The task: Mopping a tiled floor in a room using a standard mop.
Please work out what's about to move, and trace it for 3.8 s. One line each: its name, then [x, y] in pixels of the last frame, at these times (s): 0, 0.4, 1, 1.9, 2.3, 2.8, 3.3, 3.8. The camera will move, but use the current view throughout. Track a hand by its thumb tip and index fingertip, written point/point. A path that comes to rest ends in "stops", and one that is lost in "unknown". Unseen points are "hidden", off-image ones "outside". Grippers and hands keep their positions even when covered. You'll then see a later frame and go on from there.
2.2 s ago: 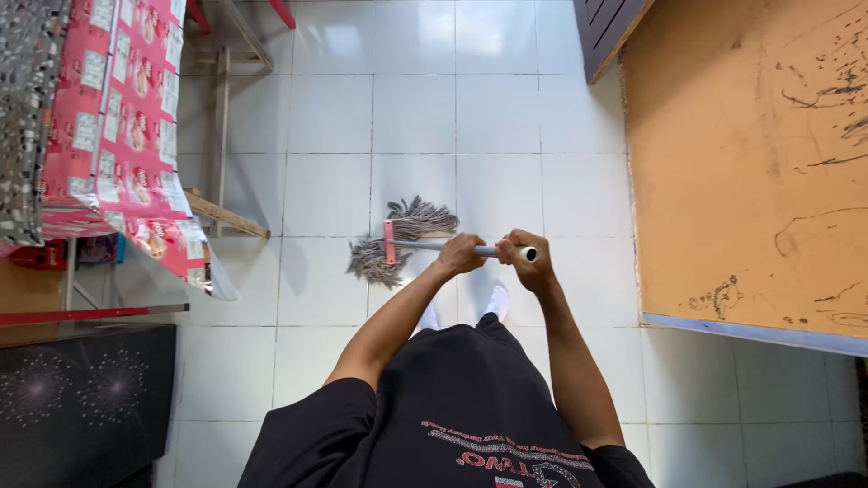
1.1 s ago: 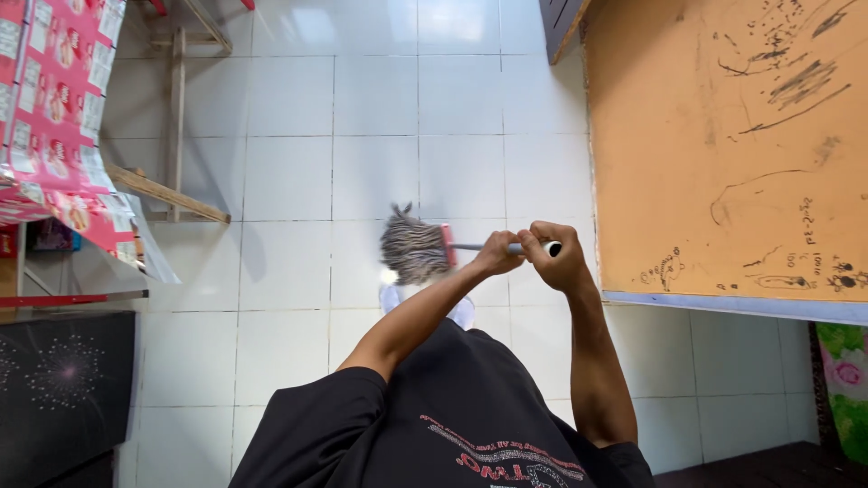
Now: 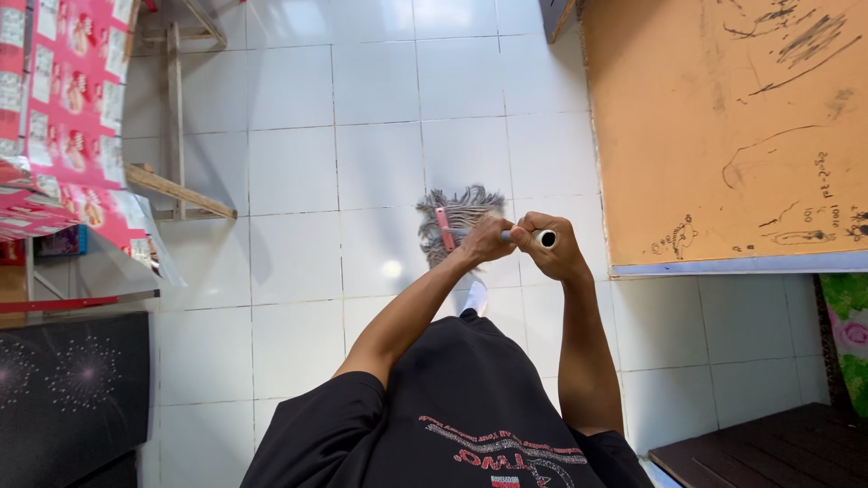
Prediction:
string mop with grey handle and pink clamp: [468, 233] [392, 252] [399, 271] [537, 260] [498, 254] [398, 274] [387, 293] [476, 303]
left hand: [517, 242]/[513, 242] [458, 251]/[458, 251] [462, 266]/[459, 268] [582, 263]/[578, 262] [542, 265]/[527, 269] [456, 274]/[455, 273] [447, 286]/[447, 290] [541, 286]/[537, 293]
right hand: [511, 230]/[521, 243] [469, 235]/[478, 252] [480, 252]/[494, 271] [553, 259]/[562, 265] [531, 259]/[543, 268] [458, 269]/[466, 282] [467, 283]/[477, 302] [554, 278]/[571, 303]

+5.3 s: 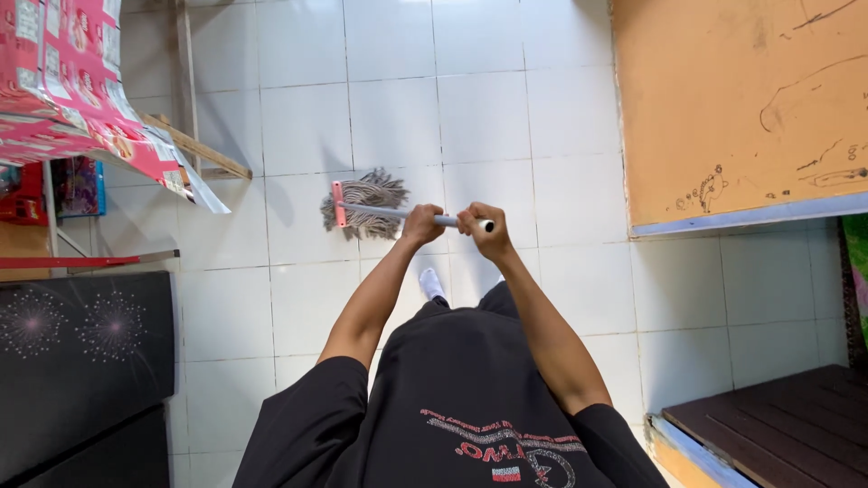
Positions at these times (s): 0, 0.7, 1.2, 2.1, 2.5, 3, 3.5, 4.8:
string mop with grey handle and pink clamp: [384, 213] [473, 211] [547, 198] [422, 173] [389, 177] [450, 172] [556, 152] [394, 121]
left hand: [448, 217]/[442, 222] [533, 209]/[531, 211] [590, 208]/[585, 207] [486, 176]/[481, 180] [451, 181]/[450, 184] [512, 171]/[506, 177] [604, 159]/[601, 152] [463, 134]/[460, 132]
right hand: [461, 210]/[468, 228] [538, 192]/[553, 217] [577, 185]/[589, 200] [493, 143]/[503, 165] [470, 146]/[485, 168] [530, 134]/[544, 159] [587, 117]/[609, 134] [483, 79]/[494, 106]

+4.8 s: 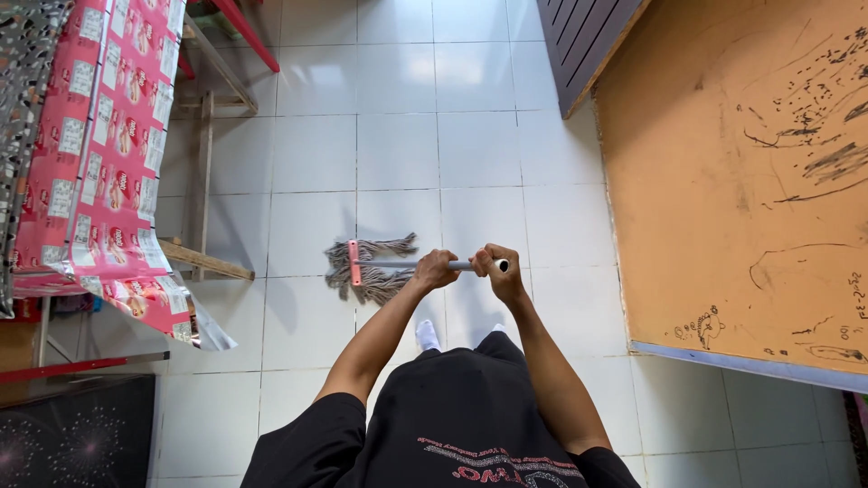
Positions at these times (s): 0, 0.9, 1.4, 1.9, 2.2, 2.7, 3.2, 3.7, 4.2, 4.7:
string mop with grey handle and pink clamp: [395, 264] [524, 255] [557, 240] [497, 234] [416, 230] [386, 225] [472, 218] [567, 199] [520, 189] [425, 184]
left hand: [459, 268]/[457, 265] [578, 255]/[570, 254] [598, 256]/[585, 262] [539, 245]/[531, 252] [480, 236]/[476, 239] [443, 241]/[444, 244] [521, 223]/[517, 223] [589, 207]/[582, 205] [556, 209]/[547, 212] [482, 200]/[483, 199]
right hand: [479, 248]/[489, 270] [571, 229]/[588, 249] [587, 232]/[593, 244] [546, 221]/[555, 238] [490, 207]/[503, 226] [463, 216]/[472, 236] [527, 186]/[549, 203] [552, 177]/[567, 188] [562, 173]/[572, 187] [499, 161]/[502, 179]

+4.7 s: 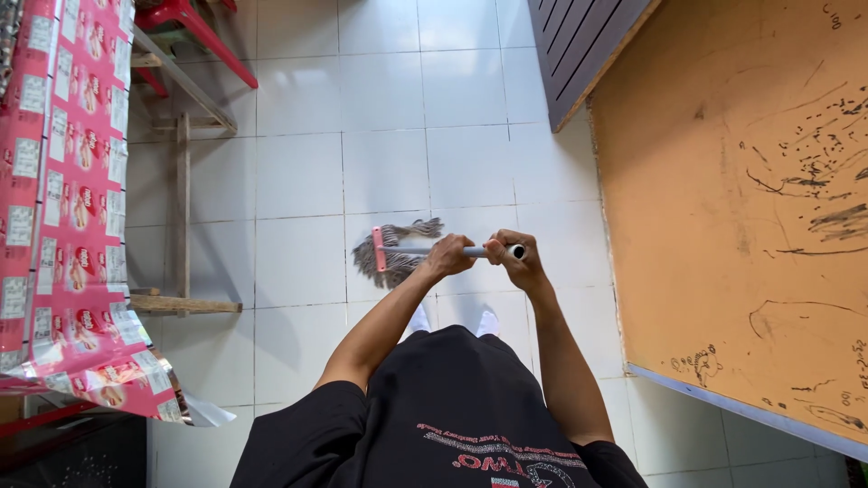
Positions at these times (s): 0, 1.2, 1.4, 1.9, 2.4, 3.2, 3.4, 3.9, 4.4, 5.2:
string mop with grey handle and pink clamp: [411, 251] [514, 211] [537, 207] [513, 202] [409, 204] [403, 199] [450, 198] [549, 178] [541, 171] [392, 171]
left hand: [473, 255]/[474, 253] [565, 216]/[562, 214] [574, 222]/[571, 219] [548, 213]/[546, 212] [465, 209]/[461, 212] [465, 205]/[460, 210] [512, 201]/[509, 206] [590, 197]/[590, 187] [574, 189]/[569, 190] [457, 181]/[456, 182]
right hand: [489, 240]/[493, 256] [554, 190]/[579, 202] [554, 187]/[573, 200] [542, 182]/[555, 193] [468, 176]/[478, 192] [486, 169]/[501, 190] [523, 160]/[538, 181] [571, 148]/[585, 160] [575, 147]/[584, 161] [477, 132]/[486, 153]

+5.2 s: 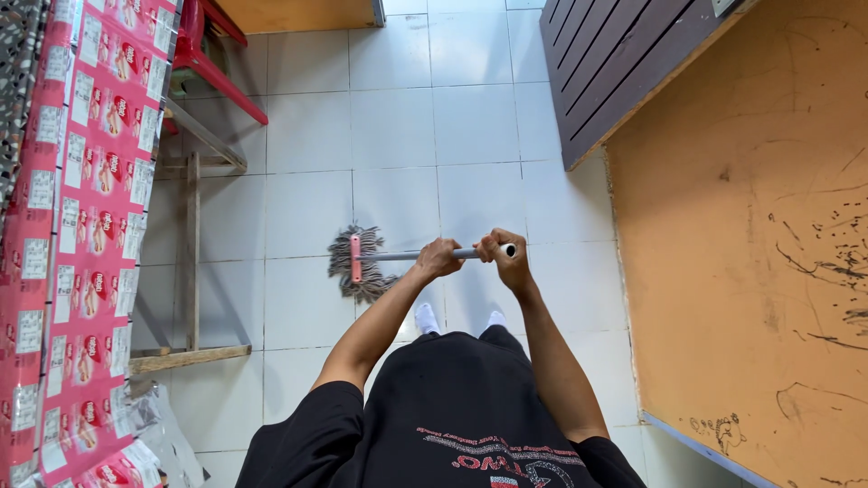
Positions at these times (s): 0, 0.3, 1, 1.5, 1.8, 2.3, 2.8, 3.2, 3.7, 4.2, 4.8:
string mop with grey handle and pink clamp: [395, 256] [381, 250] [524, 227] [548, 225] [518, 231] [414, 227] [384, 221] [425, 219] [518, 221] [538, 220] [468, 196]
left hand: [462, 257]/[462, 257] [445, 255]/[446, 254] [569, 232]/[567, 228] [583, 238]/[578, 235] [549, 240]/[544, 241] [474, 235]/[478, 235] [444, 224]/[446, 224] [483, 220]/[484, 224] [564, 223]/[557, 220] [565, 223]/[558, 224] [507, 210]/[503, 210]
right hand: [485, 234]/[495, 253] [469, 232]/[481, 252] [553, 204]/[571, 221] [570, 207]/[579, 218] [553, 220]/[568, 233] [495, 213]/[503, 231] [463, 200]/[474, 220] [493, 196]/[506, 217] [551, 191]/[569, 205] [547, 188]/[555, 199] [507, 180]/[521, 194]

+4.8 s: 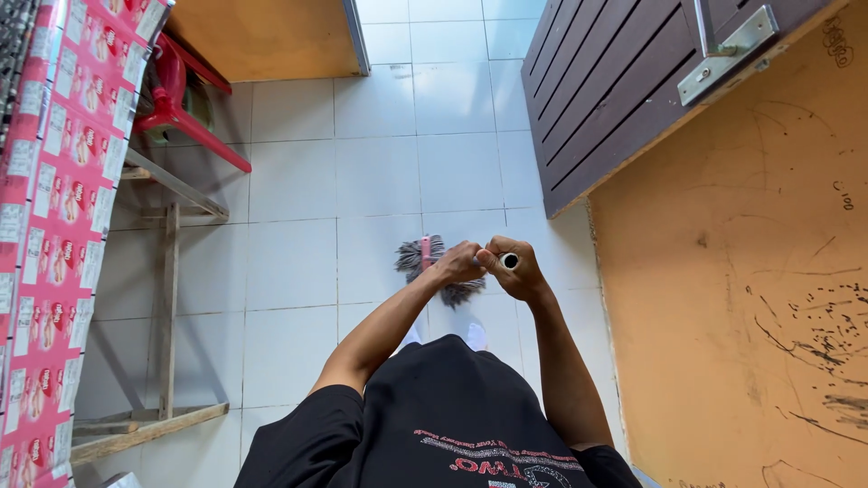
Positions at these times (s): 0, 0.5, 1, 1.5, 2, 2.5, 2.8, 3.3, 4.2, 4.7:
string mop with grey handle and pink clamp: [443, 259] [363, 262] [360, 261] [447, 272] [499, 264] [472, 261] [407, 252] [343, 236] [431, 225] [486, 220]
left hand: [485, 268]/[480, 267] [426, 270]/[427, 266] [426, 265]/[427, 267] [497, 263]/[496, 264] [541, 265]/[540, 261] [502, 266]/[508, 261] [460, 258]/[458, 258] [404, 248]/[407, 244] [490, 224]/[484, 229] [531, 232]/[533, 218]
right hand: [479, 253]/[493, 265] [435, 252]/[447, 269] [441, 250]/[452, 270] [494, 242]/[511, 261] [500, 249]/[517, 259] [490, 252]/[504, 263] [454, 245]/[467, 258] [413, 227]/[423, 243] [485, 186]/[500, 205] [494, 194]/[505, 205]

